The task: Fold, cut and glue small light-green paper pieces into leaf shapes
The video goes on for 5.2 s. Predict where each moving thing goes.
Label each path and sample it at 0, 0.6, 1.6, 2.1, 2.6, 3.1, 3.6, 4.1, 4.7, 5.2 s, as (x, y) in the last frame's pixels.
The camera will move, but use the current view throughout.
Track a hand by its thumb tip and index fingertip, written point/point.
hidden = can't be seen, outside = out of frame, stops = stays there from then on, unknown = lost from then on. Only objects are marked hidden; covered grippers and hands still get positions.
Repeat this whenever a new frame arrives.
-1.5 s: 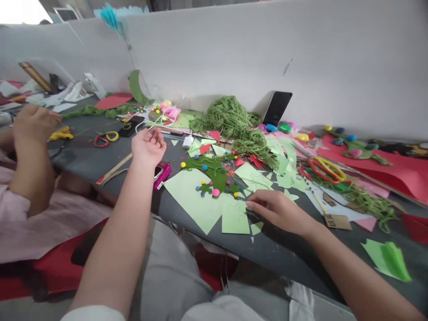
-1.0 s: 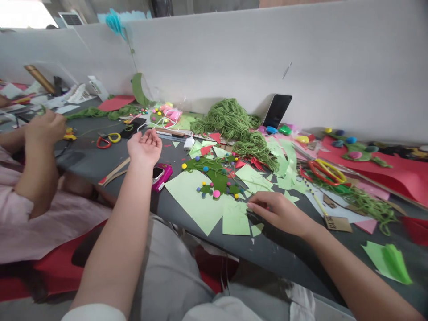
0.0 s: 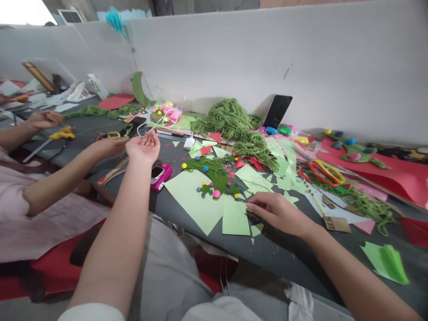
small light-green paper cutout: (244, 208) (245, 207) (257, 193) (260, 182) (257, 186) (257, 196) (260, 195) (263, 192) (264, 192) (262, 189)
left hand: (141, 138)/(143, 132) (154, 131)/(150, 129) (260, 191)/(237, 210) (260, 182)/(256, 183) (261, 179)/(253, 189) (261, 192)/(250, 198) (261, 197)/(251, 201) (263, 198)/(253, 202) (264, 198)/(255, 204) (263, 194)/(256, 196)
right hand: (249, 206)/(251, 212) (249, 206)/(250, 211) (265, 187)/(256, 180) (265, 187)/(268, 181) (263, 183)/(266, 195) (261, 188)/(260, 192) (265, 185)/(263, 191) (268, 181)/(266, 189) (268, 182)/(268, 189) (267, 186)/(267, 193)

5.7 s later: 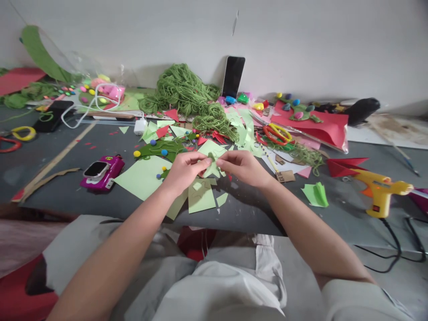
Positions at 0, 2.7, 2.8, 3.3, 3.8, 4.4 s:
left hand: (214, 161)/(209, 170) (194, 176)/(190, 186) (193, 157)/(194, 159) (210, 166)/(202, 177) stops

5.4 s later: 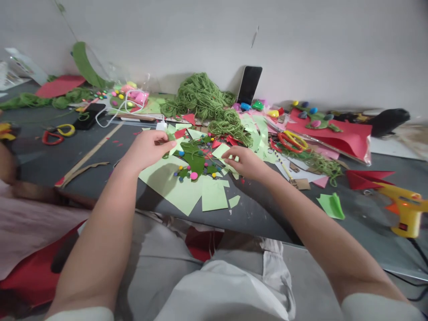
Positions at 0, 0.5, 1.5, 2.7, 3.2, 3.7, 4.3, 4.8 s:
small light-green paper cutout: (176, 146) (185, 141) (233, 166) (229, 168) (232, 166) (233, 169) (230, 164) (227, 168)
left hand: (178, 144)/(166, 152) (185, 142)/(174, 150) (232, 164)/(231, 153) (230, 159)/(229, 164) (226, 159)/(229, 156) (229, 162)/(232, 159) (232, 157)/(229, 162) (233, 160)/(223, 169)
right hand: (225, 161)/(220, 161) (193, 153)/(193, 155) (237, 159)/(239, 162) (232, 165)/(235, 169) (233, 163)/(239, 167) (231, 162)/(235, 167) (232, 163)/(234, 165) (233, 171)/(235, 177)

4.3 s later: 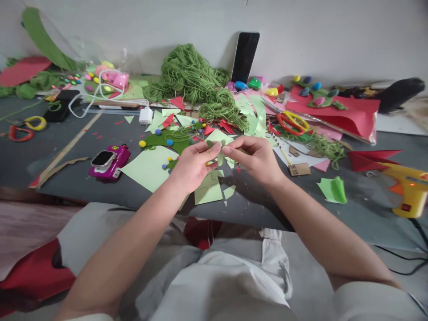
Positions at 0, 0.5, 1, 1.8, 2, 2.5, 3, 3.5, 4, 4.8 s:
small light-green paper cutout: (221, 152) (218, 158) (222, 176) (221, 169) (221, 168) (219, 156) (222, 168) (220, 176) (224, 168) (221, 156)
green yarn strand: (223, 149) (222, 154) (225, 162) (221, 158) (221, 156) (222, 152) (224, 159) (222, 165) (221, 157) (223, 151)
left hand: (223, 145)/(220, 150) (224, 148)/(214, 159) (231, 173)/(212, 177) (226, 164)/(219, 169) (226, 160)/(220, 163) (219, 150)/(212, 156) (226, 163)/(221, 166) (226, 175)/(216, 182) (228, 163)/(221, 169) (222, 151)/(220, 150)
right hand: (223, 152)/(226, 154) (224, 161)/(228, 167) (226, 174)/(228, 176) (223, 158)/(223, 163) (224, 159)/(221, 161) (226, 155)/(226, 158) (226, 169)/(227, 171) (225, 167)/(227, 171) (226, 156)/(228, 161) (228, 154)/(228, 159)

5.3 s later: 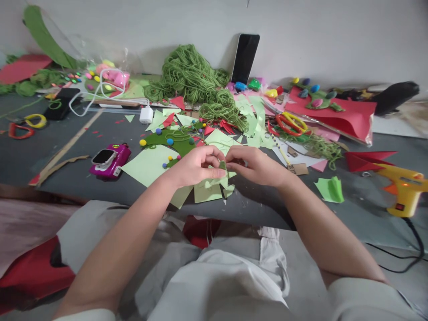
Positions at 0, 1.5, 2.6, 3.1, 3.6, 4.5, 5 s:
small light-green paper cutout: (221, 177) (218, 152) (221, 167) (220, 153) (222, 165) (219, 154) (217, 151)
green yarn strand: (225, 164) (222, 148) (221, 158) (223, 150) (224, 158) (222, 151) (223, 156)
left hand: (227, 174)/(223, 164) (216, 146)/(211, 141) (221, 163)/(216, 153) (218, 146)/(209, 142) (224, 159)/(219, 149) (219, 150)/(215, 144) (227, 157)/(217, 146)
right hand: (227, 165)/(229, 170) (229, 152)/(229, 157) (225, 159)/(226, 164) (228, 153)/(228, 158) (229, 160)/(229, 163) (227, 157)/(227, 160) (223, 161)/(228, 165)

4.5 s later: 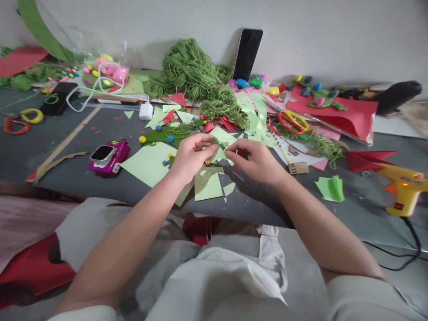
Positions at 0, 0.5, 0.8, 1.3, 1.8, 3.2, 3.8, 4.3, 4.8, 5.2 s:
small light-green paper cutout: (220, 152) (218, 149) (218, 150) (222, 157) (217, 163) (219, 165) (218, 155) (217, 153) (222, 168) (218, 165)
green yarn strand: (223, 149) (224, 153) (223, 155) (226, 155) (222, 162) (224, 163) (222, 154) (223, 154) (226, 165) (222, 163)
left hand: (220, 147)/(216, 141) (228, 155)/(218, 143) (225, 149)/(218, 142) (227, 158)/(220, 151) (223, 165)/(220, 159) (225, 167)/(221, 162) (225, 150)/(214, 148) (224, 151)/(218, 147) (228, 172)/(224, 163) (225, 166)/(221, 159)
right hand: (228, 154)/(228, 157) (225, 158)/(229, 163) (224, 160)/(229, 165) (227, 157)/(230, 161) (225, 162)/(229, 165) (230, 164)/(228, 167) (230, 158)/(228, 162) (226, 158)/(228, 162) (230, 166)/(231, 168) (225, 163)/(227, 166)

